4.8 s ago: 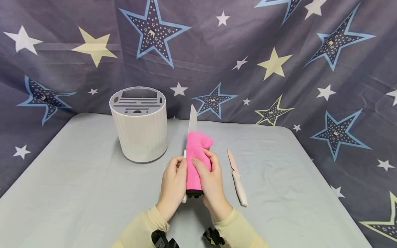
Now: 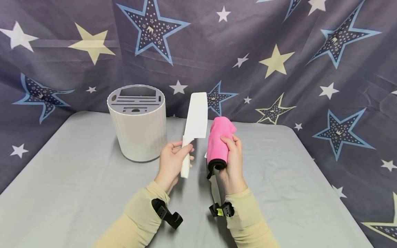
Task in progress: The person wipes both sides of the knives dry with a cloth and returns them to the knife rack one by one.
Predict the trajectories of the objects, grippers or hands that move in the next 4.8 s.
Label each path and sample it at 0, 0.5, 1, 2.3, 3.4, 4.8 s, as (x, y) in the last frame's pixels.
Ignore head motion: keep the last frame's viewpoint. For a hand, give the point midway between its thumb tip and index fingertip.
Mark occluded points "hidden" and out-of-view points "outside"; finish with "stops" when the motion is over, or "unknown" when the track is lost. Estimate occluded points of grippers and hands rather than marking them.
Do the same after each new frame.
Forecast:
large pale cleaver: (194, 129) (199, 131) (198, 132) (191, 135) (204, 137) (202, 115)
rolled pink cloth with black trim: (219, 142) (211, 147) (205, 150) (199, 162) (212, 150) (211, 152)
left hand: (184, 144) (190, 146) (192, 147) (188, 141) (199, 148) (186, 125)
right hand: (219, 135) (211, 138) (201, 140) (196, 151) (208, 142) (208, 142)

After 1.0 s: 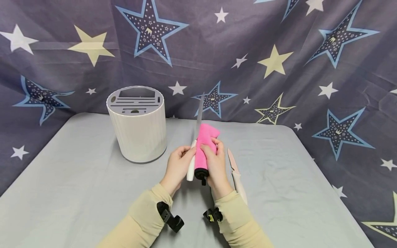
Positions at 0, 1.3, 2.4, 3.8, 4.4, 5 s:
large pale cleaver: (197, 132) (190, 136) (203, 138) (201, 116) (187, 95) (140, 71)
rolled pink cloth with black trim: (204, 151) (198, 162) (211, 150) (210, 152) (231, 143) (244, 145)
left hand: (191, 148) (187, 142) (198, 148) (185, 126) (163, 99) (111, 60)
right hand: (200, 140) (195, 151) (208, 142) (207, 142) (226, 134) (238, 135)

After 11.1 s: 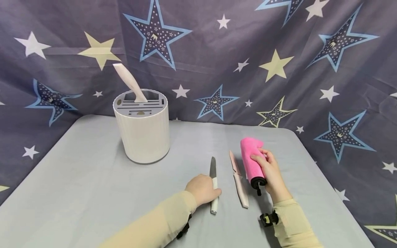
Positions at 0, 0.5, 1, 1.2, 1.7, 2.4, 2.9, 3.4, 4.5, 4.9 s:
rolled pink cloth with black trim: (253, 161) (254, 162) (254, 160) (252, 158) (243, 156) (223, 154) (218, 153) (221, 147) (213, 148) (211, 150)
small white-handled knife: (214, 184) (211, 179) (209, 166) (207, 162) (204, 154) (201, 154) (199, 154) (198, 151) stops
left hand: (209, 192) (206, 185) (206, 171) (204, 164) (198, 157) (194, 159) (193, 158) (192, 156) stops
right hand: (248, 152) (249, 152) (248, 150) (247, 149) (236, 146) (215, 151) (209, 153) (213, 146) (205, 147) (203, 149)

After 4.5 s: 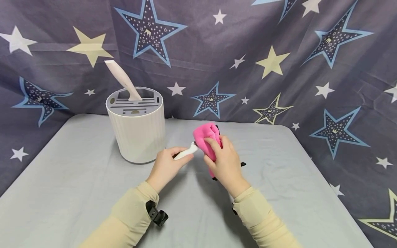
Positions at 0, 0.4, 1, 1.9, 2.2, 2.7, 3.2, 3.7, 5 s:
rolled pink cloth with black trim: (210, 147) (208, 148) (215, 145) (229, 141) (227, 142) (221, 145) (213, 150) (210, 151) (229, 142)
right hand: (202, 146) (200, 148) (208, 144) (221, 139) (218, 140) (212, 144) (204, 149) (201, 150) (225, 135)

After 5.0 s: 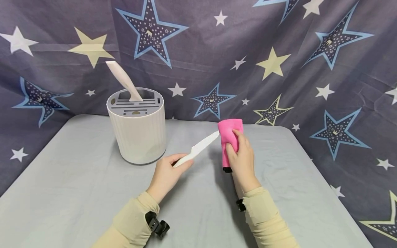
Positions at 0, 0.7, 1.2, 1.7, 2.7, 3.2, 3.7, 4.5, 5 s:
rolled pink cloth with black trim: (230, 143) (219, 150) (210, 153) (208, 155) (217, 153) (227, 149) (222, 150) (215, 153) (213, 154)
right hand: (226, 136) (216, 144) (208, 148) (207, 149) (215, 147) (224, 145) unknown

